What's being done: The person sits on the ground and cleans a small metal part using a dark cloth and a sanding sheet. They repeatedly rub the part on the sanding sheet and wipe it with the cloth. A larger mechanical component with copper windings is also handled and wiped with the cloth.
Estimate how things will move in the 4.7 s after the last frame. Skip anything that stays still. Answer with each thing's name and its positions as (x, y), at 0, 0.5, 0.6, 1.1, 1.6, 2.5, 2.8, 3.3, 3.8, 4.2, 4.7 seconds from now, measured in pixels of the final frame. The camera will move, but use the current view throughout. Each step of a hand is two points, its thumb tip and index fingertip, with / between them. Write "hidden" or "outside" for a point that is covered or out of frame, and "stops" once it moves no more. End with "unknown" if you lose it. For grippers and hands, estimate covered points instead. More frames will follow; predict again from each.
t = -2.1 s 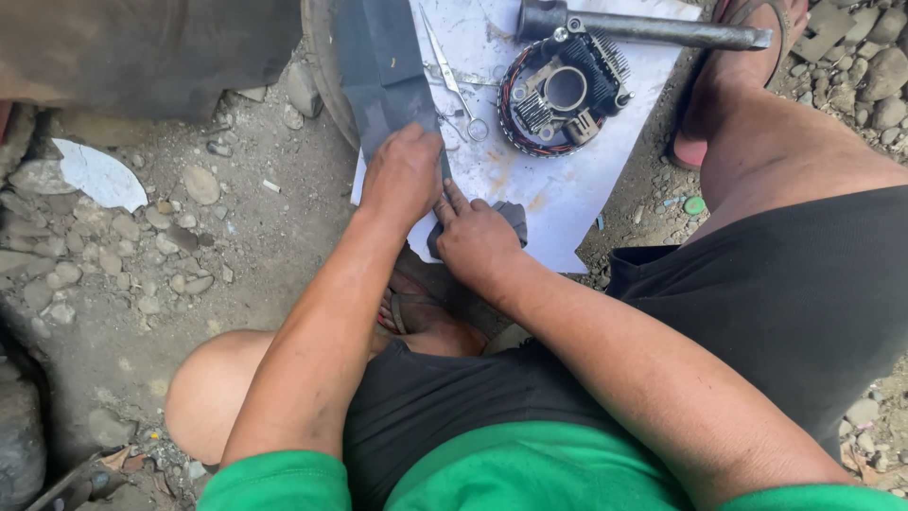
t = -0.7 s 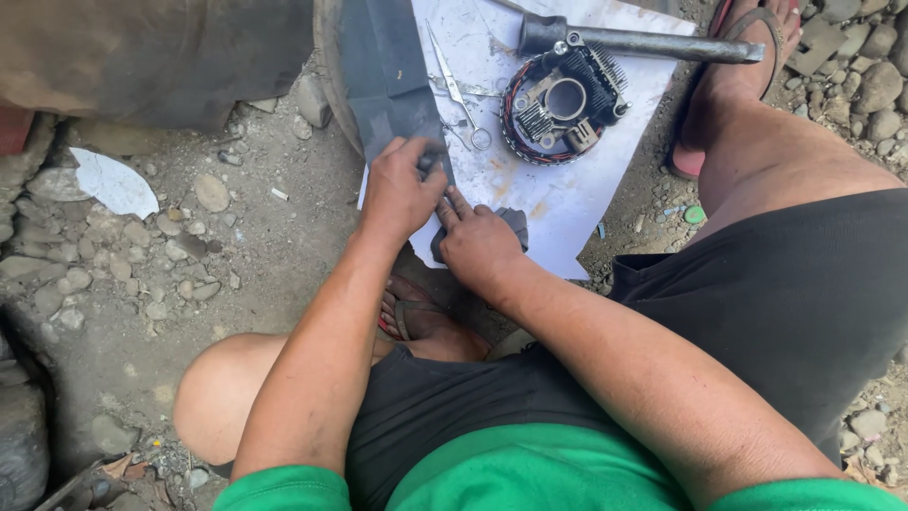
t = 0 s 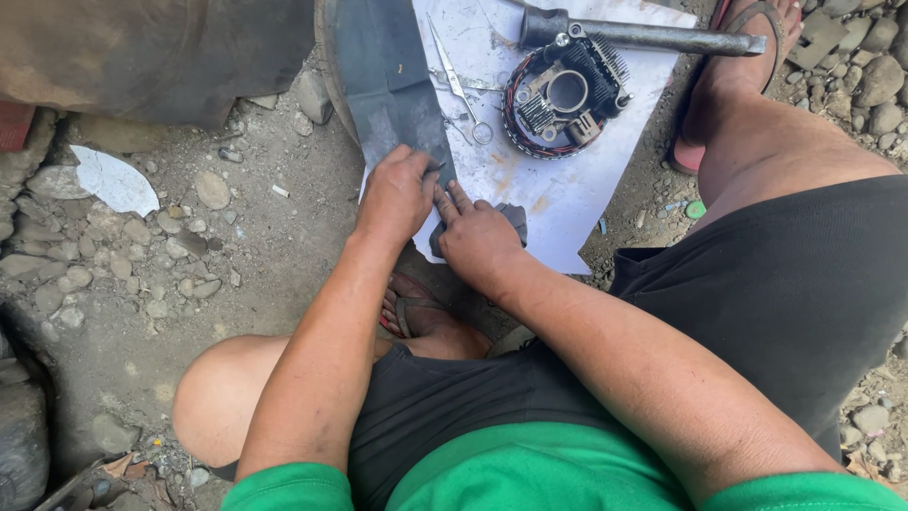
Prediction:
left hand: (433, 177)/(436, 169) (433, 175)/(434, 162) (431, 177)/(432, 155) (437, 171)/(439, 163) (435, 175)/(433, 168) (439, 163)/(437, 161) (438, 165)/(435, 162) (439, 160)/(432, 158) (435, 169)/(432, 165) (439, 162)/(435, 157) (441, 159)/(434, 157)

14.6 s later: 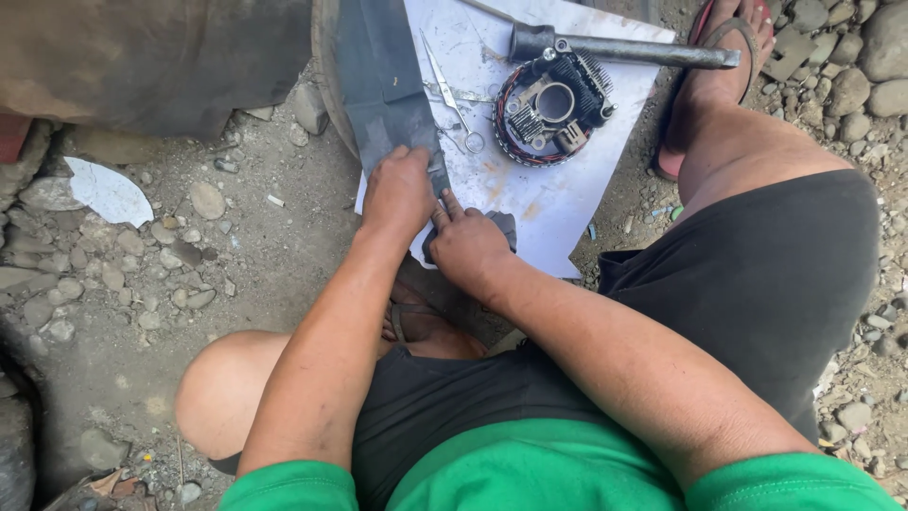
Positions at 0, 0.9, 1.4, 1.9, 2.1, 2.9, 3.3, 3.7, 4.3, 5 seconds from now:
small dark gray rectangular part: (431, 172) (395, 173) (406, 213) (458, 243) (467, 244) (288, 184) (178, 180) (165, 174) (371, 226) (428, 214)
dark gray cloth: (498, 229) (493, 224) (492, 231) (500, 228) (503, 227) (456, 233) (459, 212) (461, 188) (499, 215) (519, 202)
left hand: (425, 178)/(426, 167) (398, 194)/(405, 179) (403, 232)/(412, 215) (454, 257)/(459, 227) (454, 253)/(456, 223) (294, 202)/(271, 182) (189, 199)/(165, 190) (178, 193)/(156, 188) (368, 238)/(350, 235) (412, 227)/(403, 224)
right hand: (448, 247)/(448, 241) (449, 246)/(449, 250) (427, 234)/(434, 245) (449, 243)/(460, 251) (442, 239)/(452, 246) (449, 224)/(456, 219) (443, 139)/(451, 136) (433, 151)/(446, 151) (467, 203)/(466, 195) (483, 193)/(494, 181)

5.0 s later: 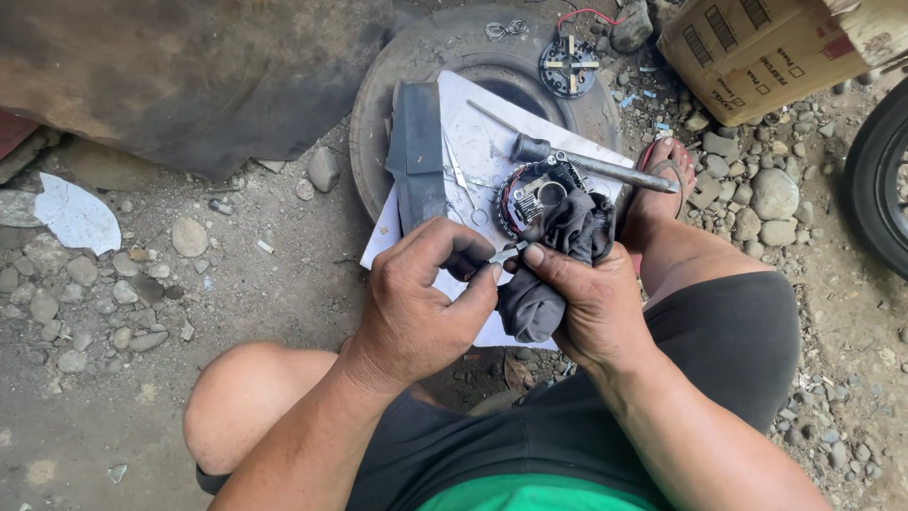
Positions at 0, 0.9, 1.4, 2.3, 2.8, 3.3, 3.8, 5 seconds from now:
small dark gray rectangular part: (502, 257) (487, 242) (486, 237) (499, 256) (500, 249) (500, 249) (496, 247) (495, 244)
dark gray cloth: (556, 261) (538, 259) (538, 260) (552, 270) (555, 266) (556, 263) (555, 262) (547, 264)
left hand: (484, 267)/(482, 262) (480, 251)/(472, 239) (478, 247)/(470, 232) (493, 279)/(481, 266) (494, 273)/(482, 260) (497, 270)/(477, 264) (488, 267)/(475, 258) (487, 261)/(475, 252)
right hand: (529, 251)/(536, 243) (510, 251)/(519, 242) (510, 252)/(515, 239) (519, 263)/(530, 238) (519, 257)/(531, 241) stops

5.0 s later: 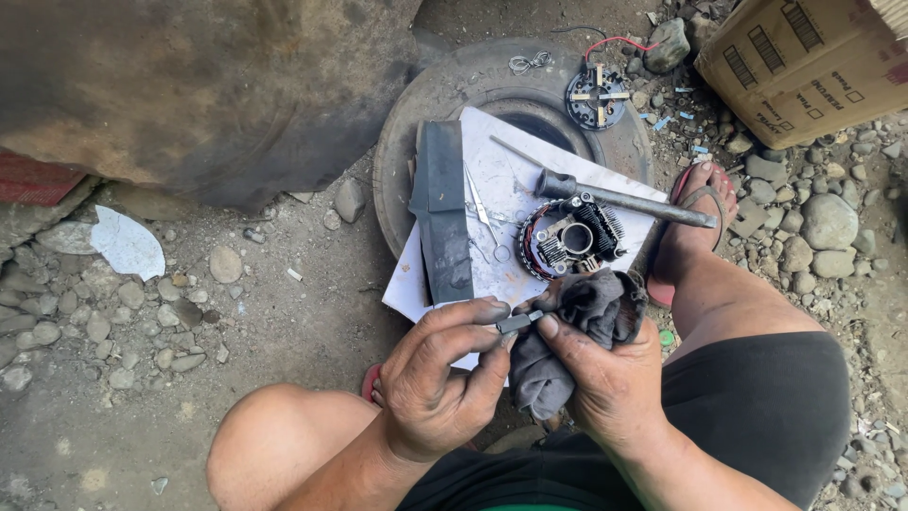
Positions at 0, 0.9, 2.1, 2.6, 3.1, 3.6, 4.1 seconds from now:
small dark gray rectangular part: (514, 324) (435, 274) hidden hidden hidden hidden hidden
dark gray cloth: (570, 331) (506, 302) (510, 331) (516, 338) stops
left hand: (505, 340)/(492, 334) (452, 277)/(446, 269) (451, 280)/(446, 280) (461, 282)/(454, 279) (463, 278)/(456, 276) (460, 298)/(456, 287) (463, 271)/(457, 269)
right hand: (545, 321)/(557, 298) (510, 310)/(512, 304) (470, 344)/(465, 343) stops

